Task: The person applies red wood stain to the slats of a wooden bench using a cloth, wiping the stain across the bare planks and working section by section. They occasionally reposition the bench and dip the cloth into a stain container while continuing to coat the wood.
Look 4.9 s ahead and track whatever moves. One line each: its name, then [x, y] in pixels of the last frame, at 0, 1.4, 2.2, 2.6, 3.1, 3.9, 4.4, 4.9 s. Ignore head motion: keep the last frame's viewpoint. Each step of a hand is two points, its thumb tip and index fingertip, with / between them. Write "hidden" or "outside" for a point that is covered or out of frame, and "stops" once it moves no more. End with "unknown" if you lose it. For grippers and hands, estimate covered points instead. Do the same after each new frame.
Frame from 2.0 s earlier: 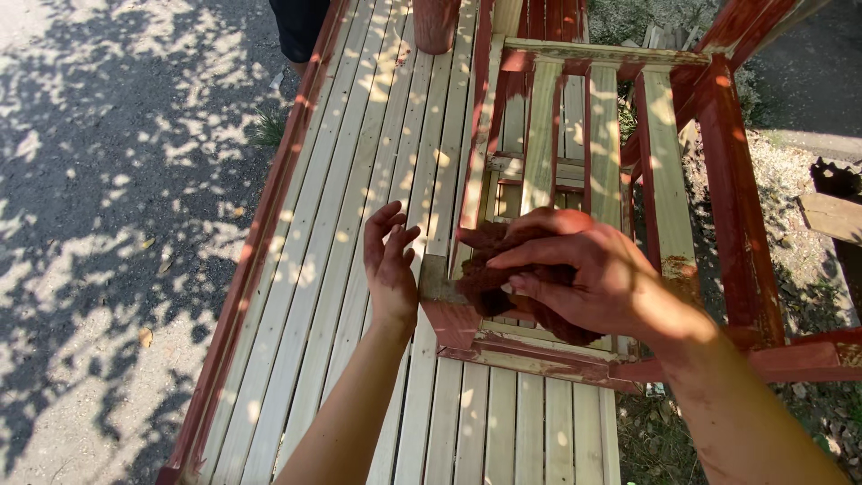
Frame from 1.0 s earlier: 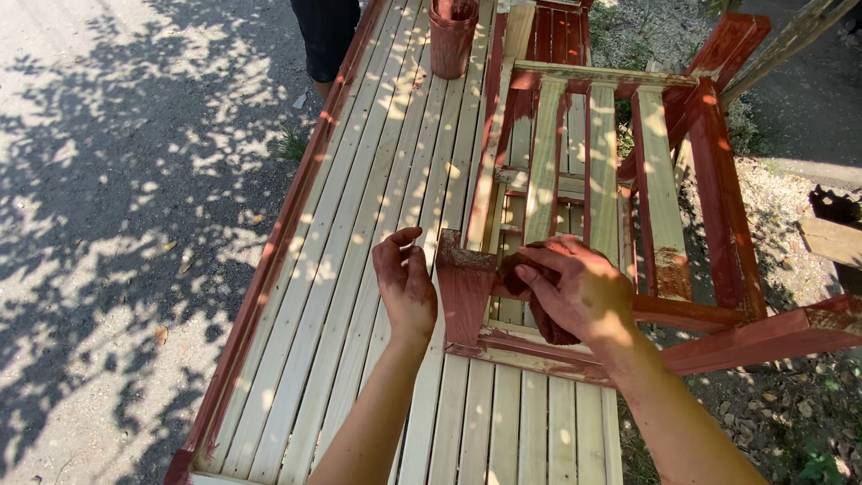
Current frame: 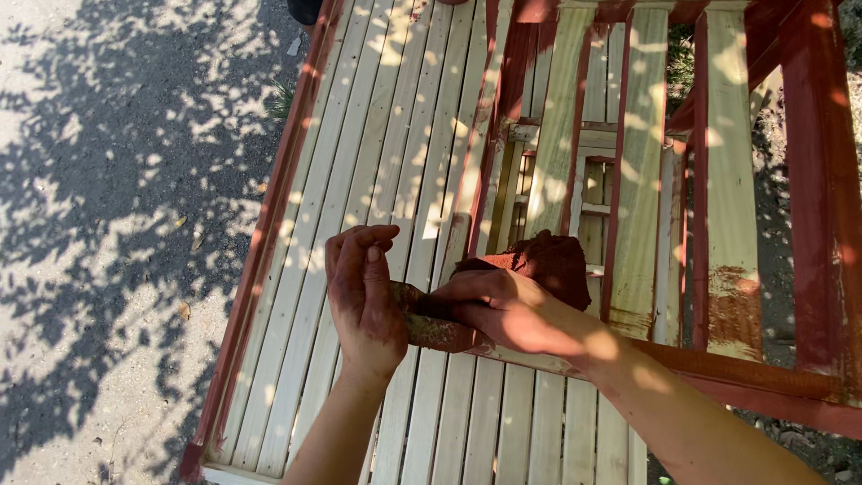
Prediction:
red-stained cloth: [536, 271] [522, 257] [510, 268] [511, 276] stops
left hand: [372, 252]/[392, 236] [357, 236]/[370, 220] [345, 253]/[362, 232] [339, 266]/[354, 245] [342, 269]/[357, 249] [336, 278]/[350, 257] [343, 270]/[361, 255] [347, 270]/[364, 254]
right hand: [445, 322]/[426, 310] [422, 293]/[411, 280] [412, 298]/[412, 285] [428, 318]/[415, 316] [419, 321]/[412, 309] [416, 325]/[410, 315] [446, 342]/[408, 323] [446, 327]/[409, 321]

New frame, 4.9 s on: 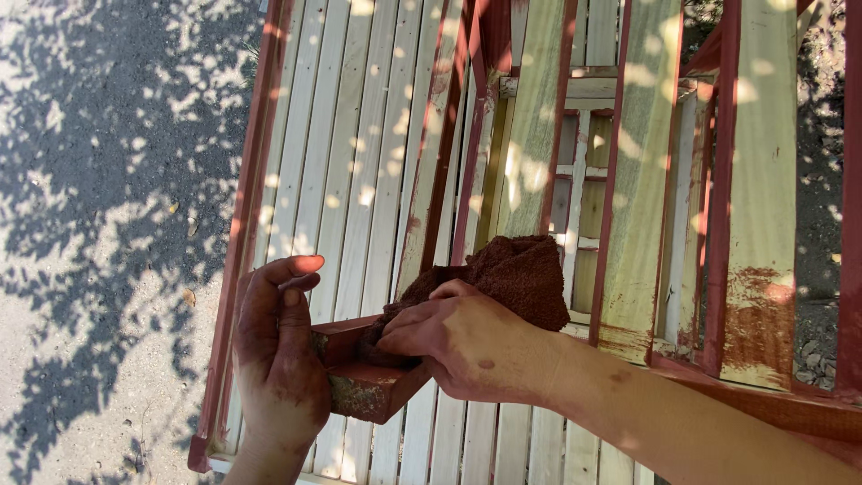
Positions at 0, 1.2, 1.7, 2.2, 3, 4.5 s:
red-stained cloth: [504, 283] [534, 260] [519, 261] [532, 246] [498, 269] outside
left hand: [289, 293]/[314, 268] [295, 271]/[322, 249] [297, 271]/[324, 249] [303, 263]/[329, 245] [310, 227]/[333, 203] outside
right hand: [429, 350]/[381, 346] [412, 259]/[418, 237] [430, 336]/[417, 326] [459, 278]/[404, 283] [448, 279]/[387, 276] unknown

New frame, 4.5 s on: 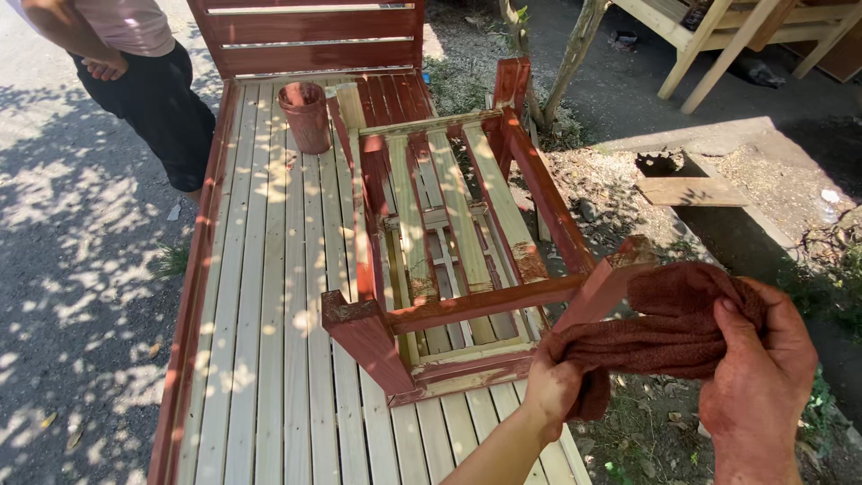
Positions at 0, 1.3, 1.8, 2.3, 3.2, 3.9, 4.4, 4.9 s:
red-stained cloth: [660, 327] [712, 270] [569, 193] [484, 205] [463, 142] [347, 170] [386, 158] [426, 147]
left hand: [585, 360]/[588, 325] [675, 253]/[662, 254] [595, 192]/[563, 174] [537, 162]/[510, 148] [442, 175]/[420, 173] [410, 201]/[377, 209] stops
right hand: [729, 307]/[740, 281] [743, 261]/[705, 257] [565, 220]/[551, 213] [503, 209]/[482, 201] [476, 145]/[459, 135] [350, 165]/[338, 151] [396, 158]/[383, 146] [442, 150]/[428, 139]

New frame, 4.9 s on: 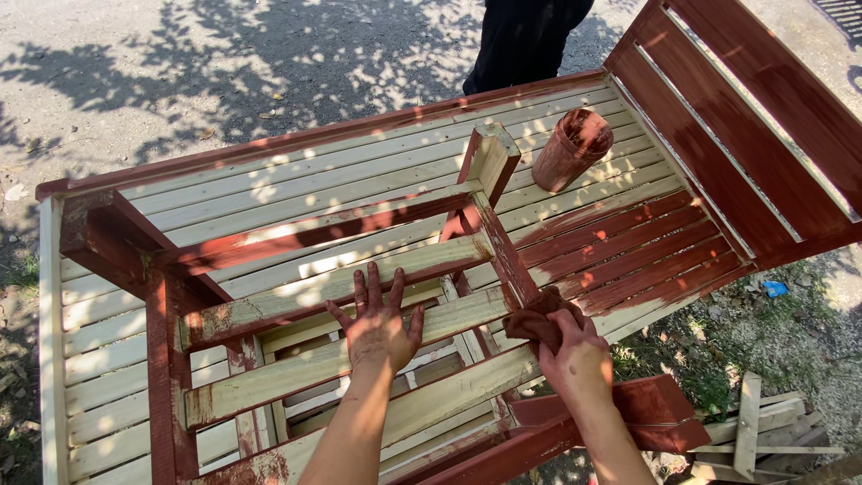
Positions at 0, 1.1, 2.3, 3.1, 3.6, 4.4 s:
red-stained cloth: [536, 317] [322, 222] [454, 184] [488, 204] [446, 180] [461, 189]
left hand: [418, 311]/[398, 272] [284, 310]/[253, 282] [430, 175]/[394, 169] [452, 194]/[466, 192] [481, 159]/[471, 157] [497, 192]/[505, 162]
right hand: [540, 342]/[550, 316] [332, 233]/[338, 205] [457, 168]/[457, 156] [498, 155]/[504, 138] [507, 94]/[498, 92] [517, 81]/[480, 88]

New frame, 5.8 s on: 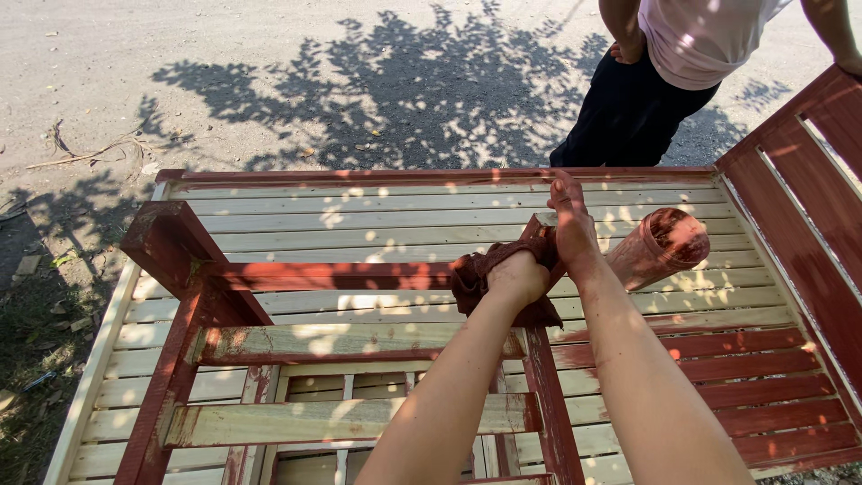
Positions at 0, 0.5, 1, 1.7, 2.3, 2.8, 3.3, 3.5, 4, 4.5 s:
left hand: [547, 274]/[537, 267] [532, 285]/[527, 278] [547, 253]/[554, 245] [550, 268]/[545, 245] [549, 309]/[547, 285] [531, 297]/[532, 294] [545, 280]/[530, 239] [566, 273]/[551, 262] [526, 289]/[518, 281] [544, 243]/[543, 233]
right hand: [560, 180]/[556, 169] [585, 187]/[575, 170] [580, 184]/[579, 167] [565, 188]/[580, 168] [545, 193]/[576, 171] [549, 196]/[577, 173] [556, 194]/[583, 171] [555, 197]/[582, 174] [559, 194]/[582, 170] [571, 194]/[589, 172]

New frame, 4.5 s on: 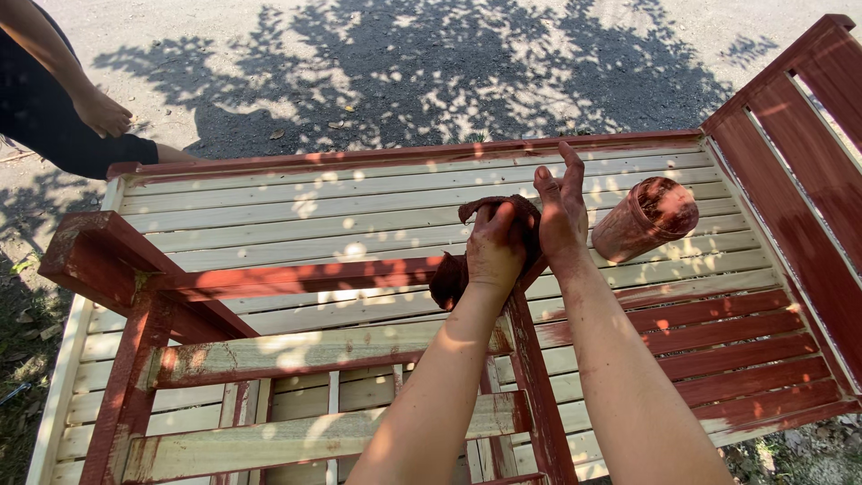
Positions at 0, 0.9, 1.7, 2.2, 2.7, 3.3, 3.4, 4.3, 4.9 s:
red-stained cloth: [482, 249] [487, 266] [479, 269] [480, 280] [496, 232] outside outside outside outside
left hand: [520, 221]/[518, 210] [542, 262]/[537, 248] [508, 306]/[512, 302] [503, 313]/[500, 290] [550, 224]/[509, 149] outside outside outside outside
right hand: [544, 168]/[564, 142] [535, 174]/[560, 146] [523, 173]/[555, 143] [542, 153]/[561, 128] [498, 221]/[495, 193] outside/[107, 400] outside outside outside

